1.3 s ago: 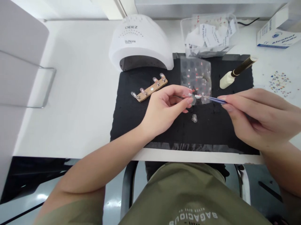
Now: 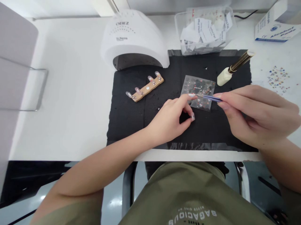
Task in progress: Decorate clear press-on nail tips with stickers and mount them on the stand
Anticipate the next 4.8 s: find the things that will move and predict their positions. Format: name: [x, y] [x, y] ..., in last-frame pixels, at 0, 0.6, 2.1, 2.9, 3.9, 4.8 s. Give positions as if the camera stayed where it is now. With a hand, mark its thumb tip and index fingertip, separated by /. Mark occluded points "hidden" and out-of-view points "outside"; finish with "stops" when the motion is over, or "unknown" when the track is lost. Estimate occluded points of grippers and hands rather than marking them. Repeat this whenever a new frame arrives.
clear press-on nail tip: [192, 116] [194, 107] [188, 94] stops
left hand: [188, 117]/[198, 103] [193, 112]/[195, 99] [193, 97]/[189, 92] [192, 98]/[192, 94] [190, 98]/[192, 93] [188, 98]/[192, 93]
right hand: [221, 101]/[211, 100] [224, 99]/[213, 99] [219, 98]/[211, 103] [217, 101]/[209, 105] [216, 103]/[206, 108] [214, 102]/[206, 109]

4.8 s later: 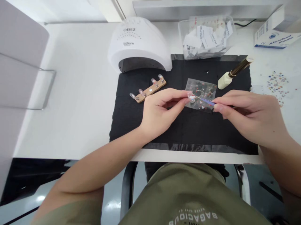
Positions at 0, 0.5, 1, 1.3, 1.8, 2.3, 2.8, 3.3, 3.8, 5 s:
left hand: [190, 100]/[194, 96] [189, 101]/[195, 96] [189, 100]/[194, 96] [190, 101]/[193, 97] [192, 101]/[193, 100] [193, 102]/[192, 101] [191, 102]/[192, 102] [192, 102]/[192, 102] [191, 102]/[192, 101] [188, 101]/[190, 99]
right hand: [215, 105]/[207, 111] [214, 105]/[204, 109] [215, 105]/[206, 102] [218, 104]/[210, 100] [215, 109]/[204, 106] [215, 109]/[203, 106] [216, 109]/[207, 105] [216, 108]/[205, 106] [216, 108]/[205, 106] [217, 106]/[209, 104]

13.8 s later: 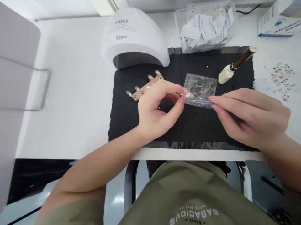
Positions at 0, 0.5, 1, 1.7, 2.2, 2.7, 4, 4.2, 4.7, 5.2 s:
blue tweezers: [209, 103] [209, 102] [210, 101] [210, 101] [209, 102] [209, 102] [209, 101] [209, 100] [211, 97] [211, 89]
right hand: [214, 106]/[204, 105] [215, 104]/[205, 103] [215, 104]/[208, 104] [215, 103]/[209, 102] [213, 106]/[205, 102] [214, 106]/[205, 102] [214, 104]/[206, 100] [214, 105]/[207, 100] [217, 102]/[207, 98] [216, 93]/[207, 89]

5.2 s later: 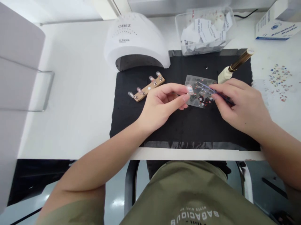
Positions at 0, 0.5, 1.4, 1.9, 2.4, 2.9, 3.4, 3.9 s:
blue tweezers: [211, 90] [212, 90] [208, 98] [208, 97] [212, 89] [204, 96] [203, 105] [203, 105]
clear press-on nail tip: [190, 90] [191, 92] [190, 92] [190, 92] [185, 85] [196, 100] [196, 107] [198, 111]
left hand: [193, 99]/[190, 93] [193, 100]/[191, 94] [194, 98]/[193, 93] [194, 97]/[192, 93] [190, 94]/[186, 88] [201, 107]/[195, 104] [202, 113]/[197, 109] [203, 114]/[198, 104]
right hand: [216, 94]/[207, 90] [219, 98]/[205, 91] [216, 103]/[205, 98] [215, 104]/[204, 97] [219, 94]/[207, 89] [211, 99]/[205, 101] [207, 106]/[200, 106] [201, 111]/[195, 114]

